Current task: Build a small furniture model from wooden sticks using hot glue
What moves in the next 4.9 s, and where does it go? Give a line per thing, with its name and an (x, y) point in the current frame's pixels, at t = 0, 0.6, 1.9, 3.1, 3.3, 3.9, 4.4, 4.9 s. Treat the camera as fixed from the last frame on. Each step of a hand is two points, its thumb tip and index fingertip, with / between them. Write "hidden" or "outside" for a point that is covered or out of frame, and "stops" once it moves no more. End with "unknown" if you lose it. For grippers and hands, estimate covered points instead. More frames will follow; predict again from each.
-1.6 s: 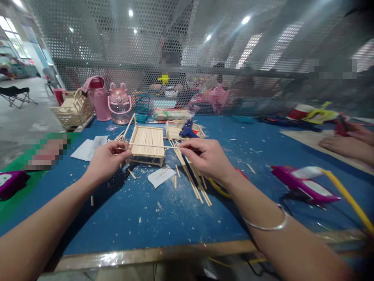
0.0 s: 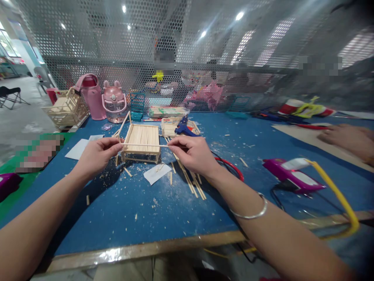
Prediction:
thin wooden stick: (146, 145) (146, 145) (143, 145) (154, 154) (153, 153) (133, 137) (163, 166) (201, 237)
blue-handled cutting pliers: (188, 173) (188, 173) (188, 173) (188, 173) (188, 173) (192, 143) (212, 118) (196, 181)
left hand: (126, 145)/(125, 144) (125, 144)/(125, 144) (125, 144)/(125, 145) (144, 163)/(145, 170) (143, 161)/(143, 170) (125, 148)/(130, 153) (150, 172)/(156, 181) (177, 228)/(178, 248)
right hand: (171, 146)/(167, 149) (172, 147)/(168, 149) (163, 146)/(160, 148) (207, 131)/(202, 132) (192, 163)/(194, 171) (195, 146)/(195, 150) (226, 137)/(221, 142) (173, 226)/(161, 199)

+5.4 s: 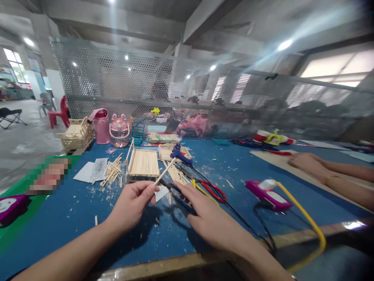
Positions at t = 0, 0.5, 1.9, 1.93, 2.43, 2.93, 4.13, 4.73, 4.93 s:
thin wooden stick: (162, 176) (163, 180) (158, 192) (157, 192) (159, 193) (154, 162) (144, 168) stops
blue-handled cutting pliers: (180, 197) (175, 200) (192, 180) (191, 180) (199, 181) (209, 182) stops
left hand: (158, 185)/(160, 195) (158, 188)/(155, 206) (156, 194)/(165, 190) (156, 195)/(166, 191) (152, 196)/(152, 169) unknown
right hand: (190, 215)/(172, 183) (190, 219)/(169, 185) (189, 190)/(187, 181) (189, 189)/(189, 181) (168, 187)/(164, 187) (169, 165)/(165, 168) (161, 169)/(158, 171) stops

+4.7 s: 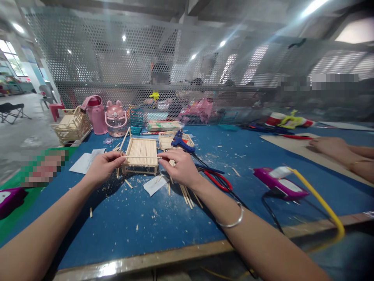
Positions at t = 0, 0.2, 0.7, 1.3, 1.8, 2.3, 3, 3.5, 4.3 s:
thin wooden stick: (142, 157) (142, 157) (142, 157) (141, 158) (142, 157) (157, 145) (157, 165) (152, 164) (144, 164)
blue-handled cutting pliers: (210, 169) (210, 169) (210, 169) (210, 169) (210, 169) (210, 169) (210, 169) (210, 169) (184, 158)
wooden stick furniture model: (141, 155) (141, 155) (141, 155) (141, 155) (141, 155) (142, 153) (136, 147) (132, 150) (132, 150)
left hand: (127, 158)/(126, 161) (127, 158)/(126, 161) (126, 158)/(126, 159) (127, 158)/(125, 159) (127, 158)/(126, 158) (139, 170)/(141, 165) (145, 158)/(146, 158) (153, 164)/(160, 167) (152, 167)/(150, 177)
right hand: (160, 160)/(156, 158) (161, 159)/(156, 157) (161, 159)/(156, 158) (163, 161)/(156, 159) (161, 159)/(156, 158) (175, 146)/(170, 147) (166, 160)/(161, 162) (196, 178)/(198, 166) (198, 155)/(200, 162)

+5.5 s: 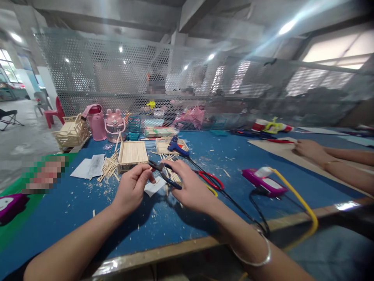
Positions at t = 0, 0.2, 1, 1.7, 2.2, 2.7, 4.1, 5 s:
blue-handled cutting pliers: (165, 174) (165, 175) (165, 177) (163, 173) (183, 169) (176, 164) (153, 185) (153, 185)
scissors with red and yellow handles: (207, 182) (207, 182) (207, 182) (207, 182) (207, 182) (207, 182) (191, 178) (191, 174)
left hand: (150, 169)/(153, 177) (150, 169)/(154, 176) (154, 173)/(156, 185) (157, 174)/(154, 185) (152, 170)/(157, 174) (155, 172)/(157, 174) (152, 172)/(156, 176) (154, 173)/(157, 178)
right hand: (174, 187)/(160, 162) (174, 190)/(160, 160) (174, 191)/(159, 170) (173, 187)/(160, 173) (180, 175)/(186, 171) (176, 174)/(178, 160) (198, 183)/(196, 173) (195, 174)/(189, 166)

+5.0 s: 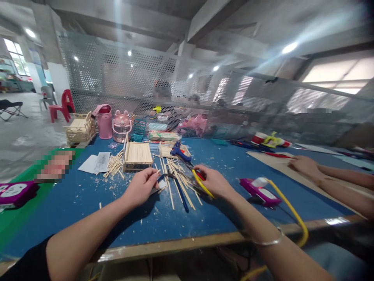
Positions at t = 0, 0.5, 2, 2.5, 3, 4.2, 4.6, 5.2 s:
scissors with red and yellow handles: (196, 176) (179, 175) (183, 177) (183, 175) (182, 177) stops
left hand: (160, 173)/(162, 178) (154, 166)/(157, 168) (156, 168)/(157, 167) (157, 170)/(161, 169) (157, 172)/(161, 171) (158, 170)/(159, 171) (159, 171)/(161, 171) (162, 172)/(162, 175)
right hand: (196, 178)/(191, 170) (160, 187)/(162, 168) (162, 183)/(161, 174) (159, 196)/(162, 170) (158, 199)/(161, 172) (159, 189)/(164, 167) (157, 192)/(163, 169) (156, 196)/(162, 168)

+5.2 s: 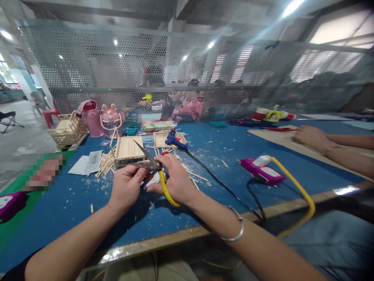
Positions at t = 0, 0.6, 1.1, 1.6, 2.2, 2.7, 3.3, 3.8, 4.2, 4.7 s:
thin wooden stick: hidden hidden hidden hidden hidden (143, 178) (145, 163) (140, 166) (150, 157) (164, 167)
blue-handled cutting pliers: (149, 179) (149, 179) (149, 179) (149, 179) (164, 175) (171, 164) (171, 164) (171, 164) hidden hidden
scissors with red and yellow handles: (160, 170) (161, 170) (187, 160) (178, 158) (202, 174) stops
left hand: (149, 165)/(151, 168) (143, 162)/(148, 164) (141, 162)/(143, 168) (144, 173)/(144, 182) (143, 171)/(142, 178) (137, 154)/(140, 161) (141, 181)/(140, 184) (140, 182)/(139, 184) (141, 181)/(141, 183) (145, 183)/(144, 183)
right hand: (145, 191)/(152, 160) (149, 188)/(153, 162) (177, 165)/(183, 158) (180, 167)/(174, 165) (170, 170)/(162, 173) (142, 170)/(134, 168) (144, 174)/(146, 181) (143, 175)/(145, 180) (147, 168)/(150, 173) (155, 175)/(153, 176)

